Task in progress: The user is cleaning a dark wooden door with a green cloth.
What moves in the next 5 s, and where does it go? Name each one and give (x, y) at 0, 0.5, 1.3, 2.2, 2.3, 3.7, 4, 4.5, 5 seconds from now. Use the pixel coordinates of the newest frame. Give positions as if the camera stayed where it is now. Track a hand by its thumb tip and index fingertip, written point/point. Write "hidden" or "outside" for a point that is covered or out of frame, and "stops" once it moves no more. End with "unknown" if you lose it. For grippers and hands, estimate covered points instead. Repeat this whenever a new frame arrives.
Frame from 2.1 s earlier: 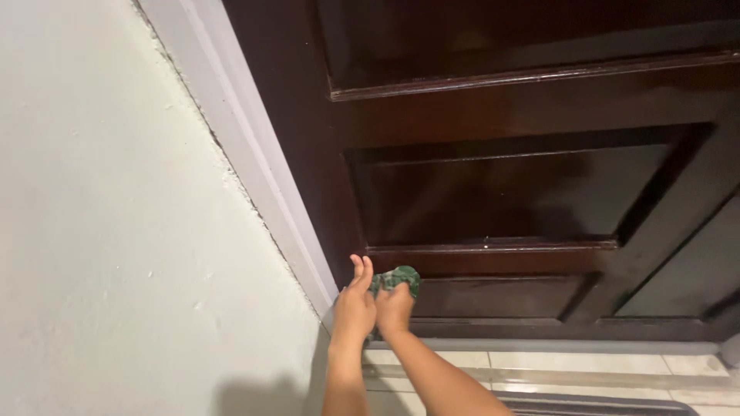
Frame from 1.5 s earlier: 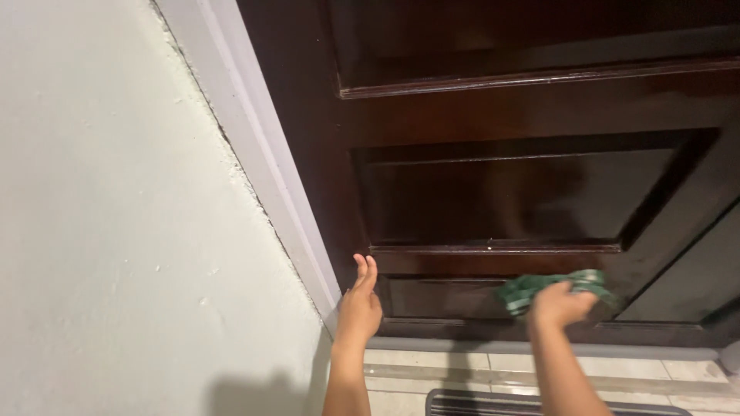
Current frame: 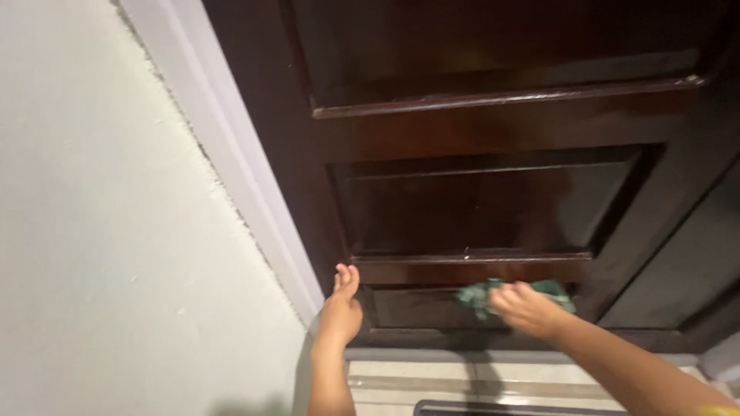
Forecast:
green plaid cloth: (509, 296) (411, 293) (526, 309) (514, 324) (509, 338) (522, 344) (529, 341) (627, 364) (562, 349)
left hand: (347, 300)/(354, 263) (366, 295)/(353, 262) (391, 298)/(379, 257) (390, 301)/(380, 256) (389, 301)/(380, 256) (391, 301)/(382, 256) (404, 302)/(384, 257) (498, 281)/(505, 256) (498, 279)/(507, 253)
right hand: (509, 312)/(500, 295) (409, 305)/(402, 287) (523, 321)/(530, 317) (517, 325)/(532, 321) (516, 333)/(531, 328) (553, 336)/(555, 348) (548, 332)/(563, 337) (657, 351)/(665, 357) (563, 358)/(568, 349)

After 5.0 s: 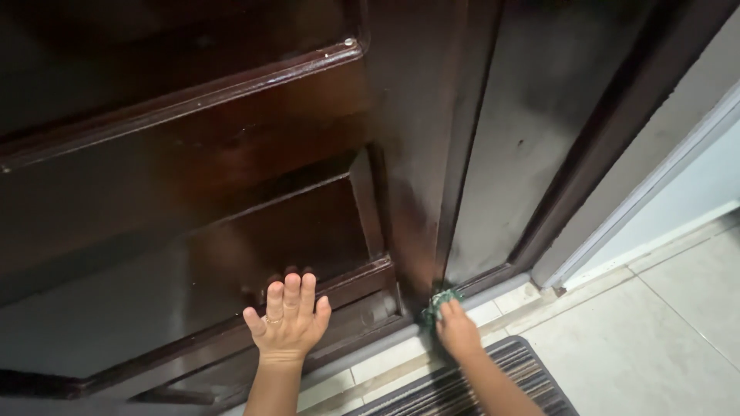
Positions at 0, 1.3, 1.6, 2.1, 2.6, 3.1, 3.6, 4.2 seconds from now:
green plaid cloth: (438, 309) (523, 280) (510, 292) (501, 312) (511, 274) (437, 311) (428, 333) (427, 292)
right hand: (441, 317)/(443, 306) (516, 294)/(515, 283) (514, 288)/(515, 279) (508, 294)/(517, 286) (513, 280)/(513, 266) (440, 320)/(438, 304) (440, 313)/(441, 300) (439, 263)/(448, 252)

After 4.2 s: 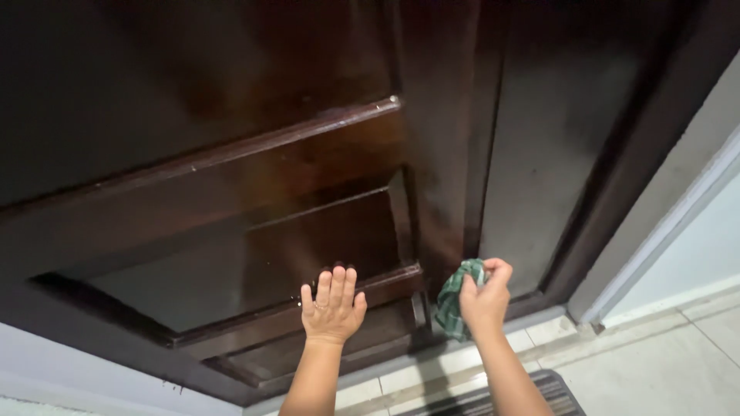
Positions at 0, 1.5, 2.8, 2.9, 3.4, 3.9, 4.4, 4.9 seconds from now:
green plaid cloth: (457, 299) (554, 330) (468, 355) (500, 353) (572, 338) (537, 319) (496, 323) (540, 306)
right hand: (470, 273)/(480, 264) (533, 318)/(528, 294) (472, 341)/(457, 320) (475, 336)/(459, 320) (542, 321)/(534, 297) (543, 315)/(550, 299) (514, 304)/(510, 304) (561, 293)/(575, 288)

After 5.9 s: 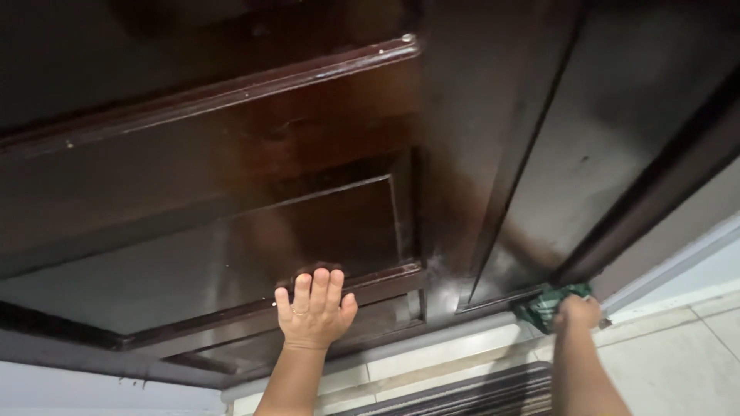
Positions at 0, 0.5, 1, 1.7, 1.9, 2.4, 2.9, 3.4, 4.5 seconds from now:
green plaid cloth: (549, 305) (427, 335) (330, 349) (498, 304) (411, 318) (313, 344) (475, 323) (407, 320) (469, 290)
left hand: (349, 292)/(337, 270) (340, 302)/(336, 278) (226, 362)/(216, 334) (215, 366)/(188, 339) (212, 366)/(192, 334) (217, 363)/(199, 326) (216, 366)/(197, 327) (213, 367)/(200, 325) (185, 369)/(177, 344)
right hand: (570, 294)/(580, 289) (445, 323)/(442, 317) (347, 340)/(351, 335) (493, 298)/(496, 294) (404, 305)/(404, 301) (316, 330)/(304, 325) (492, 308)/(498, 305) (416, 308)/(429, 299) (458, 294)/(461, 290)

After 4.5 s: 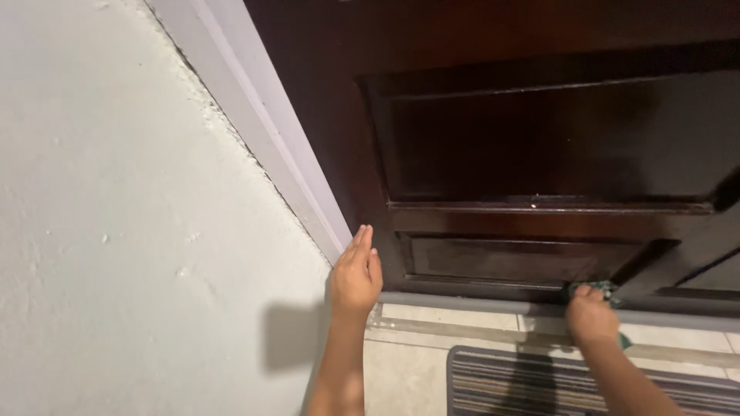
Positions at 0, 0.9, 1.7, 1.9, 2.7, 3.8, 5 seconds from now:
green plaid cloth: (597, 297) (489, 289) (456, 285) (410, 299) (403, 272) (491, 340) (455, 324)
left hand: (371, 249)/(369, 227) (373, 240)/(362, 215) (379, 256)/(376, 227) (377, 261)/(374, 233) (375, 270)/(373, 246) (472, 326)/(478, 318) (429, 303)/(436, 297)
right hand: (583, 296)/(586, 295) (488, 300)/(483, 279) (441, 287)/(442, 284) (411, 280)/(418, 279) (407, 270)/(409, 252) (520, 314)/(502, 300) (593, 328)/(602, 308)

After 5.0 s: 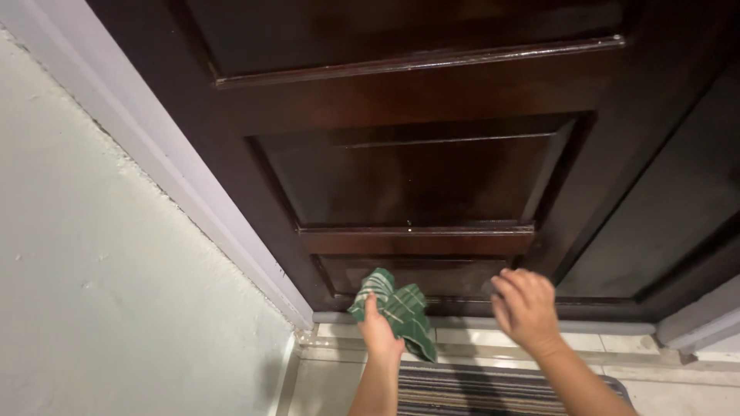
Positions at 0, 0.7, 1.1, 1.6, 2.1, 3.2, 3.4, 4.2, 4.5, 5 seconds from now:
green plaid cloth: (394, 310) (378, 295) (343, 270) (346, 279) (358, 274) (402, 285) (446, 278) (419, 289) (485, 292) (487, 300)
left hand: (371, 293)/(379, 289) (368, 278)/(370, 277) (356, 254)/(357, 255) (353, 266)/(349, 261) (365, 270)/(361, 265) (423, 264)/(410, 254) (476, 270)/(467, 257) (458, 273)/(442, 254) (519, 297)/(516, 290) (491, 313)/(507, 303)
right hand: (493, 299)/(494, 280) (463, 240)/(450, 211) (461, 242)/(451, 215) (463, 244)/(450, 217) (450, 245)/(442, 219) (462, 250)/(449, 224) (516, 254)/(522, 220) (528, 240)/(541, 205) stops

